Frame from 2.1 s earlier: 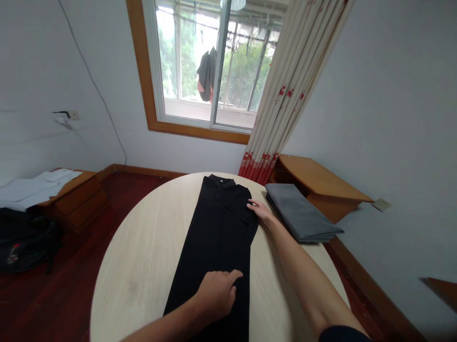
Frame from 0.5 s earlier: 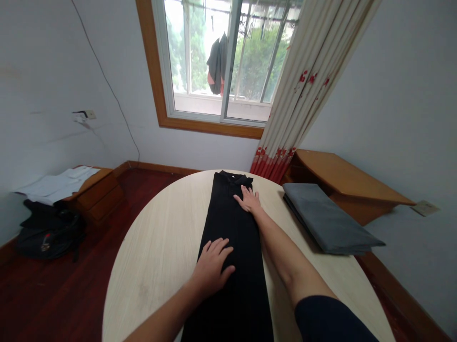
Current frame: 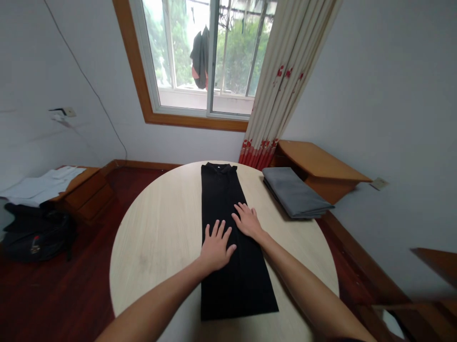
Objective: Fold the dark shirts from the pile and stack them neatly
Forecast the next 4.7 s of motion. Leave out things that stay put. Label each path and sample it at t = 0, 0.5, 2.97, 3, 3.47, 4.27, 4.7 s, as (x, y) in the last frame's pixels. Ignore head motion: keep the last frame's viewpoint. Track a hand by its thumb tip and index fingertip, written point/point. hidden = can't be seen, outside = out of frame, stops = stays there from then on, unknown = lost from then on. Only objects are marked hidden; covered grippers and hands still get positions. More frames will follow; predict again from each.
black collared shirt: (226, 215) (226, 215) (227, 217) (227, 217) (228, 219) (221, 224) (225, 229)
left hand: (234, 245)/(230, 227) (227, 226)/(228, 220) (212, 176)/(208, 171) (212, 178)/(209, 173) (212, 213)/(221, 213) (212, 243)/(209, 243) (186, 306)/(188, 296)
right hand: (233, 214)/(234, 205) (240, 220)/(239, 210) (232, 300)/(229, 301) (231, 294)/(228, 297) (232, 238)/(226, 234) (230, 239)/(231, 222) (233, 267)/(227, 249)

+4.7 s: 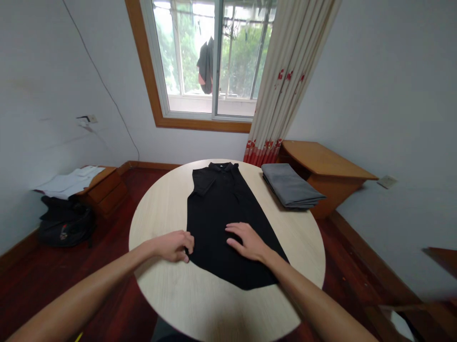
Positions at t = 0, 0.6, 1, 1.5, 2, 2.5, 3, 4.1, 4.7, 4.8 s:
black collared shirt: (223, 213) (228, 216) (225, 211) (221, 215) (226, 215) (230, 210) (232, 210) (232, 211) (222, 220) (216, 218)
left hand: (189, 267)/(191, 261) (188, 191)/(201, 185) (181, 192)/(190, 187) (170, 215)/(175, 209) (161, 213)/(165, 214) (174, 193)/(173, 194) (165, 202)/(163, 198) (186, 206)/(188, 198) (191, 181)/(191, 175) (194, 179)/(193, 173)
right hand: (228, 242)/(225, 229) (201, 272)/(201, 258) (212, 265)/(213, 258) (270, 264)/(271, 258) (304, 260)/(300, 257) (296, 241)/(301, 239) (296, 247)/(295, 233) (263, 241)/(262, 226) (227, 291)/(227, 261) (221, 290)/(219, 266)

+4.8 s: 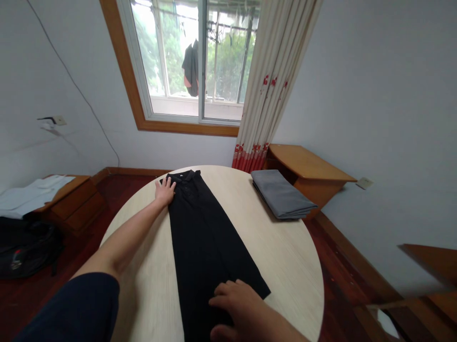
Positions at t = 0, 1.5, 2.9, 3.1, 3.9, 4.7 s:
black collared shirt: (204, 237) (182, 228) (186, 244) (185, 243) (186, 235) (186, 237)
left hand: (179, 191)/(177, 183) (180, 229)/(177, 215) (108, 262)/(99, 265) (104, 247)/(97, 253) (211, 233)/(215, 232) (225, 246)/(227, 232)
right hand: outside/(207, 304) (225, 204)/(222, 195) (262, 237)/(265, 235) (262, 230)/(267, 229) (256, 236)/(257, 234) (242, 235)/(242, 223)

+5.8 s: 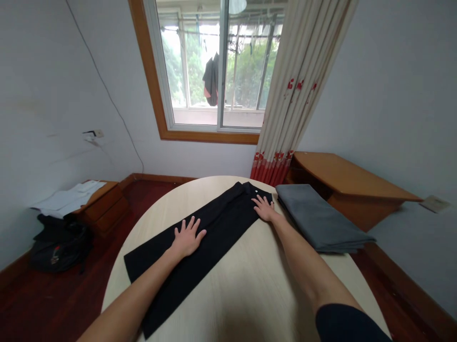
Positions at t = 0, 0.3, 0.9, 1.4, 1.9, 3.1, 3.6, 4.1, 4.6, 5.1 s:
black collared shirt: (206, 233) (211, 238) (231, 243) (243, 268) (248, 278) (247, 257) (246, 281) (245, 275) (245, 276) (246, 284)
left hand: (204, 231)/(199, 221) (184, 255)/(187, 237) (206, 287)/(210, 272) (204, 339)/(218, 319) outside (217, 296)/(213, 278) (220, 226)/(213, 220) (221, 225)/(219, 216) (207, 284)/(214, 263) (208, 332)/(221, 327)
right hand: (256, 207)/(253, 200) (245, 200)/(251, 196) (247, 202)/(248, 197) (275, 286)/(266, 267) outside (281, 296)/(286, 290) (266, 235)/(267, 227) (261, 229)/(261, 218) (285, 280)/(276, 260) (303, 325)/(286, 321)

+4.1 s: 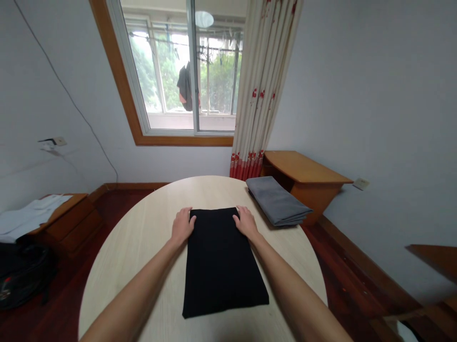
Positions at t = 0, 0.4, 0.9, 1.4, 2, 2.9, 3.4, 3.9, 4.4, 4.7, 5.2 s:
black collared shirt: (221, 255) (221, 254) (219, 256) (215, 229) (215, 230) (208, 266) (211, 277) (253, 241) (277, 194) stops
left hand: (199, 216)/(197, 209) (188, 266)/(193, 249) (187, 297)/(198, 292) (196, 224)/(189, 215) (215, 230)/(216, 220) (183, 240)/(175, 242) (198, 243)/(191, 233) (239, 256)/(241, 240) (278, 204)/(273, 206) (234, 233)/(235, 236) (204, 238)/(202, 226)
right hand: (234, 215)/(233, 207) (252, 251)/(246, 238) (262, 277)/(250, 278) unknown

